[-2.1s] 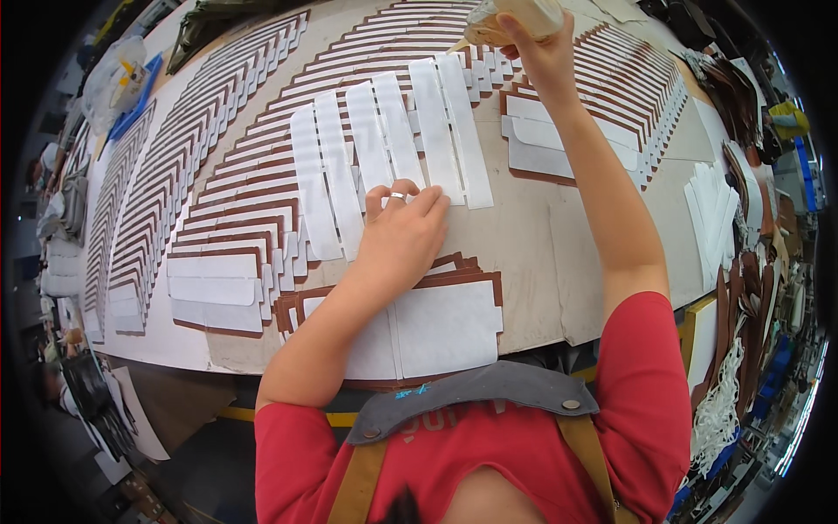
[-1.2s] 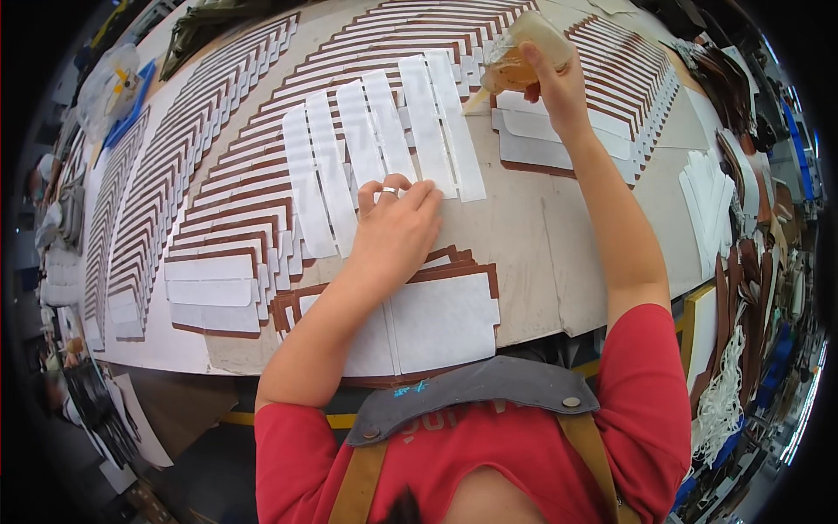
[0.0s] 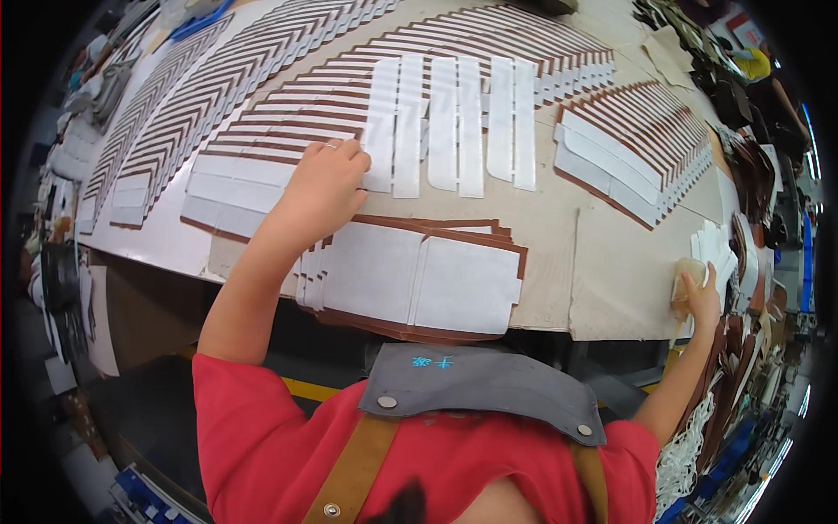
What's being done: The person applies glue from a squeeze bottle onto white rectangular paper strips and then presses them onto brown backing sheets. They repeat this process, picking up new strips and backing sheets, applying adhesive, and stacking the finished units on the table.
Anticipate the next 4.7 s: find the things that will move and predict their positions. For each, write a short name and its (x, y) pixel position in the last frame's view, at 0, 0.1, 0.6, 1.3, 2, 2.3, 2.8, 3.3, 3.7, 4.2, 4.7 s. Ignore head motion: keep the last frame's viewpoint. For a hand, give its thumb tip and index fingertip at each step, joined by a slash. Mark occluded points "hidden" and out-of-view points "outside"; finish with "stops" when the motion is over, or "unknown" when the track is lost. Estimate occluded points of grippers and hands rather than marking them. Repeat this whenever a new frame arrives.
white slotted paper strip: (394, 124) (394, 124) (396, 122) (336, 89) (417, 236) (426, 269) (426, 264) stops
left hand: (363, 187)/(365, 168) (357, 195)/(361, 177) (360, 186)/(367, 187) (284, 134)/(280, 130) (307, 261)/(288, 252) (336, 288)/(343, 265) (338, 286)/(353, 251) (342, 285)/(354, 250) (336, 285)/(352, 252) (330, 282)/(347, 249) (367, 273)/(381, 256)
right hand: (686, 274)/(710, 262) (688, 268)/(711, 256) (647, 218)/(657, 200) (530, 202)/(534, 172) (517, 273)/(542, 246) (511, 312)/(510, 287) (511, 309)/(507, 282) (514, 313)/(509, 284) (510, 313)/(507, 281) (508, 307)/(506, 273) (478, 261)/(481, 246)

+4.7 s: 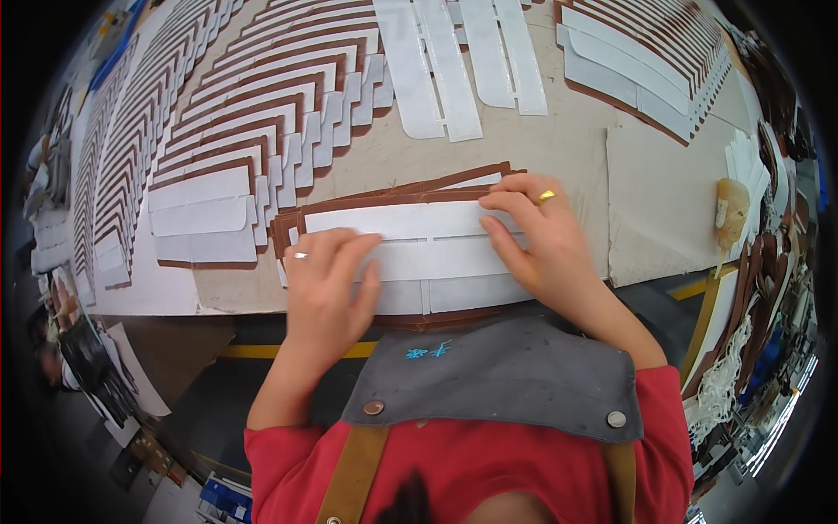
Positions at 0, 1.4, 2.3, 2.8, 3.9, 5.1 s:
white slotted paper strip: (427, 240) (424, 237) (430, 234) (438, 245) (559, 222) (607, 66)
brown backing sheet with white lining: (427, 261) (427, 261) (429, 258) (436, 268) (557, 241) (606, 84)
left hand: (362, 265)/(371, 243) (400, 269)/(414, 249) (364, 260)/(367, 233) (344, 232)/(347, 186) (460, 186)/(447, 131) (527, 22)/outside
right hand: (492, 222)/(492, 204) (461, 249)/(437, 231) (558, 208)/(556, 190) (572, 218)/(571, 213) (652, 217)/(646, 213) (670, 88)/(671, 86)

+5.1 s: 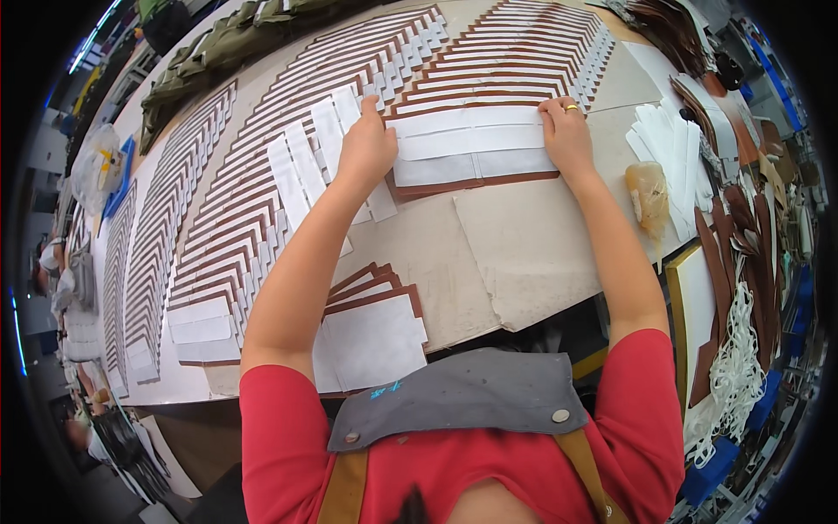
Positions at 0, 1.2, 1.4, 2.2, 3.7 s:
brown backing sheet with white lining: (473, 148) (477, 138) (477, 137) (456, 153) (456, 153)
white slotted paper strip: (343, 128) (354, 146) (340, 139) (286, 268) (350, 337)
left hand: (387, 131)/(372, 100) (354, 221)/(357, 220) (331, 195)/(327, 193) (220, 336)/(217, 331) (290, 369)/(285, 342)
right hand: (543, 112)/(543, 110) (541, 118)/(550, 111) (536, 113)/(547, 106) (405, 229)/(419, 190) (430, 334)/(419, 320)

